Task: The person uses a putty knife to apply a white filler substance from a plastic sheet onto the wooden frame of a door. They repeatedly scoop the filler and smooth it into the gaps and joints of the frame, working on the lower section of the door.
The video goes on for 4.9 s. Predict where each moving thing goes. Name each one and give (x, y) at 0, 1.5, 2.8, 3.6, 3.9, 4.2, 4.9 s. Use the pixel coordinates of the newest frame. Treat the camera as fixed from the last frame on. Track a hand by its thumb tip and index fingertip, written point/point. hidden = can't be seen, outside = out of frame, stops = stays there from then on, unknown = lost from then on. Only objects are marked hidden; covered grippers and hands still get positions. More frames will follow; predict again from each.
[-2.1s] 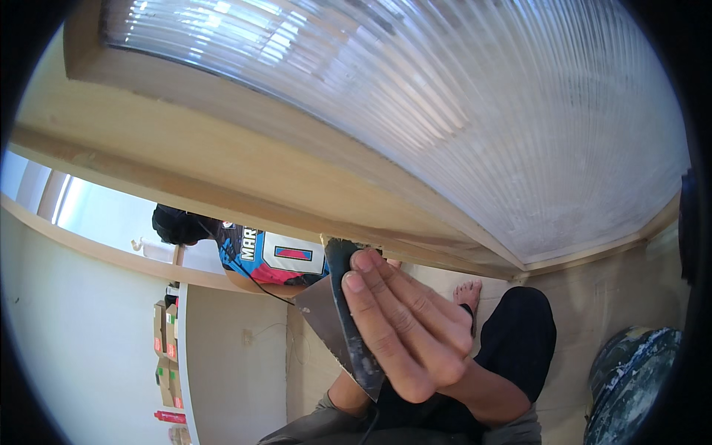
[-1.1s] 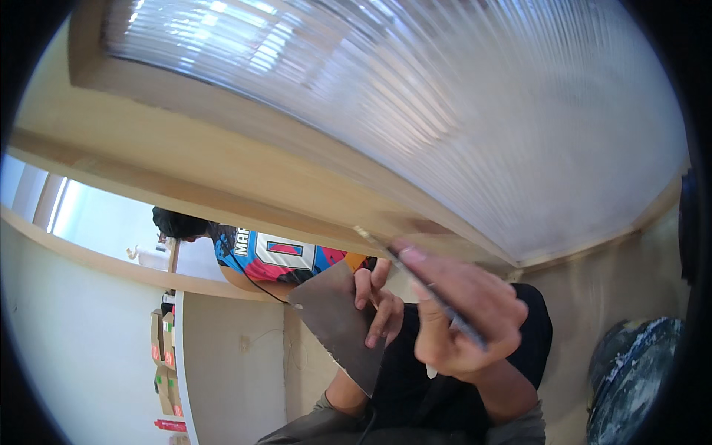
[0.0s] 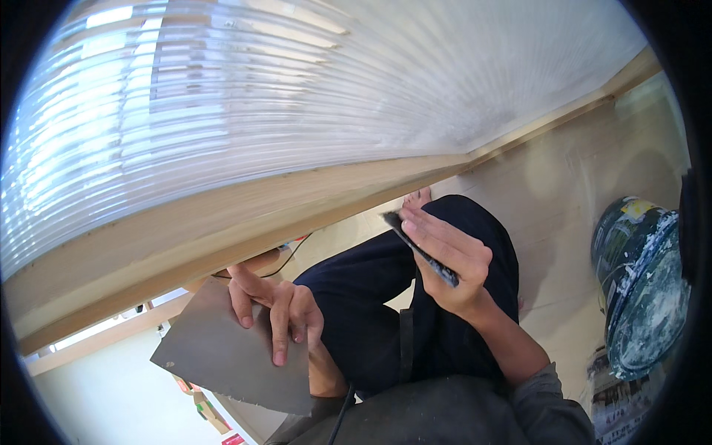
small dark putty knife: (418, 247) (446, 281) (507, 243) (435, 226) (429, 228) (427, 229) (443, 225)
shiny sheet with white filler: (236, 347) (294, 328) (298, 284) (324, 296) stops
left hand: (218, 301)/(247, 322) (255, 317)/(272, 306) (301, 255)/(314, 272) (315, 258)/(335, 279) stops
right hand: (419, 238)/(411, 220) (459, 276)/(455, 280) (505, 248)/(513, 235) (436, 231)/(434, 216) (429, 234)/(427, 219) (428, 233)/(425, 218) (444, 223)/(437, 214)

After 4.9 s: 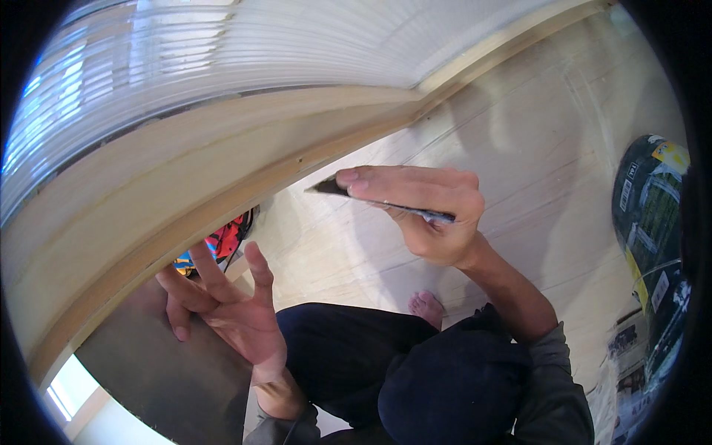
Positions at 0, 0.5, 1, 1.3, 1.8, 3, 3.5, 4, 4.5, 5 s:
small dark putty knife: (376, 201) (370, 191) (354, 200) (380, 180) (377, 183) (382, 178) (349, 212) (371, 193) (381, 191) (370, 160)
right hand: (382, 195)/(356, 183) (373, 183)/(350, 167) (376, 198)/(341, 177) (388, 173)/(356, 160) (382, 168)/(351, 165) (379, 171)/(353, 166) (348, 211)/(336, 192) (368, 196)/(347, 169) (383, 183)/(360, 171) (365, 160)/(337, 150)

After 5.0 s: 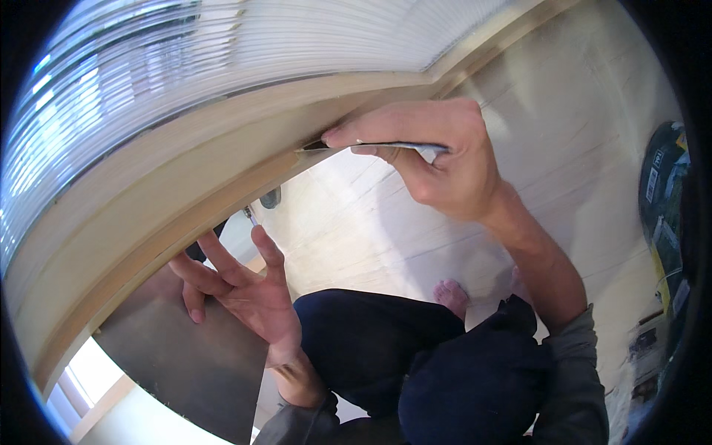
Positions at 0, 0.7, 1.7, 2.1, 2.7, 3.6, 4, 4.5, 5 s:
small dark putty knife: (376, 146) (373, 176) (356, 201) (365, 186) (376, 180) (374, 173) (377, 145) (389, 127) (419, 143)
left hand: (167, 299)/(194, 325) (173, 295)/(197, 325) (177, 305)/(200, 327) (175, 303)/(200, 328) (174, 295)/(198, 322) (179, 294)/(201, 321) (175, 295)/(200, 322) (169, 285)/(189, 316) (172, 288)/(194, 311)
right hand: (373, 145)/(342, 137) (365, 166)/(343, 162) (355, 210)/(338, 187) (383, 184)/(353, 170) (389, 172)/(359, 168) (379, 155)/(347, 158) (378, 144)/(359, 137) (385, 132)/(368, 124) (423, 150)/(409, 130)

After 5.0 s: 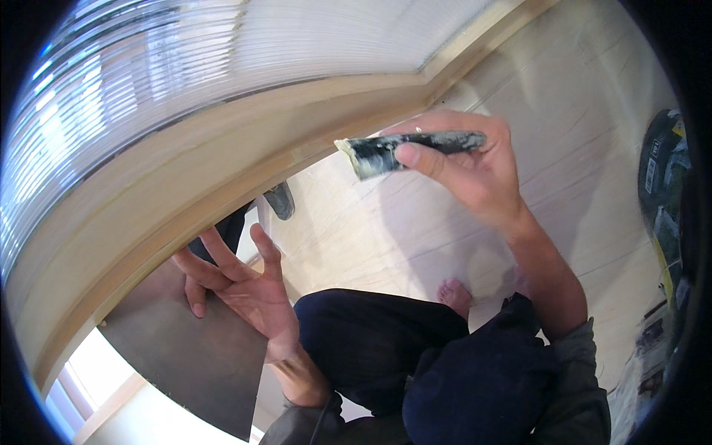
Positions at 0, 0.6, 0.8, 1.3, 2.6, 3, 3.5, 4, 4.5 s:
small dark putty knife: (400, 150) (479, 291) (461, 296) (462, 303) (432, 177) (382, 167) (365, 178) (360, 181) (375, 176)
shiny sheet with white filler: (191, 347) (386, 275) (397, 263) (373, 270) (206, 346) stops
left hand: (177, 293)/(197, 314) (334, 235)/(370, 229) (342, 225)/(383, 221) (315, 242)/(347, 227) (192, 296)/(214, 331) (186, 293)/(213, 336) (183, 291)/(215, 342) (184, 303)/(216, 345) (185, 294)/(216, 341)
right hand: (404, 156)/(390, 138) (494, 314)/(492, 307) (475, 321)/(462, 315) (485, 326)/(473, 315) (437, 179)/(424, 161) (392, 164)/(368, 141) (383, 172)/(349, 153) (368, 178)/(342, 155) (384, 173)/(356, 149)

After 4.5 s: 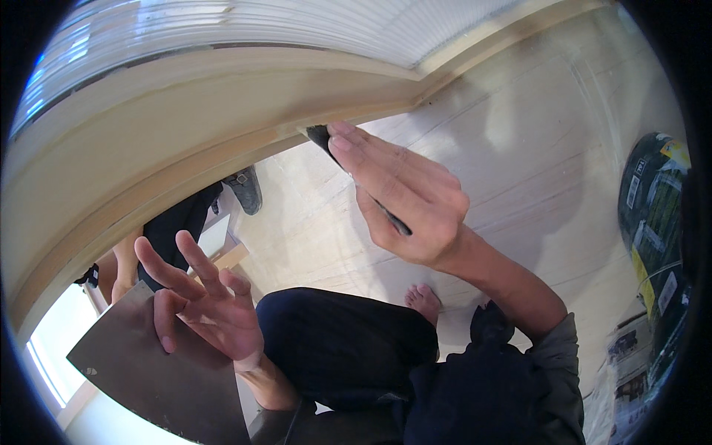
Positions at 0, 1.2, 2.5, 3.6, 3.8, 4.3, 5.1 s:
small dark putty knife: (354, 178) (346, 176) (462, 148) (411, 132) (406, 126) (416, 123) (366, 161)
shiny sheet with white filler: (165, 367) (160, 362) (162, 348) (159, 342) (159, 348) (162, 350) (163, 357)
left hand: (139, 301)/(173, 356) (134, 294)/(167, 348) (139, 313)/(150, 329) (138, 305)/(151, 319) (140, 312)/(153, 326) (138, 318)/(153, 325) (148, 319)/(160, 334)
right hand: (363, 175)/(334, 145) (349, 176)/(327, 142) (465, 152)/(467, 142) (405, 131)/(407, 108) (399, 124)/(402, 104) (407, 118)/(408, 101) (341, 147)/(356, 128)

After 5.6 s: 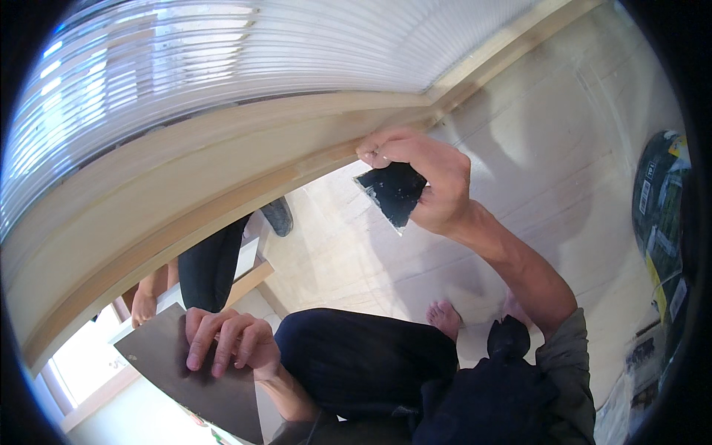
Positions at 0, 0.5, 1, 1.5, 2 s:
small dark putty knife: (393, 191) (412, 188) (444, 199) (499, 159) hidden
shiny sheet with white filler: (195, 373) (210, 366) (206, 358) (213, 371) (277, 405)
left hand: (181, 339)/(192, 352) (193, 337)/(205, 350) (195, 320)/(208, 342) (185, 324)/(200, 350) (193, 365)/(234, 353)
right hand: (365, 175)/(376, 158) (395, 172)/(400, 161) (428, 194)/(436, 172) (501, 205)/(503, 151) unknown

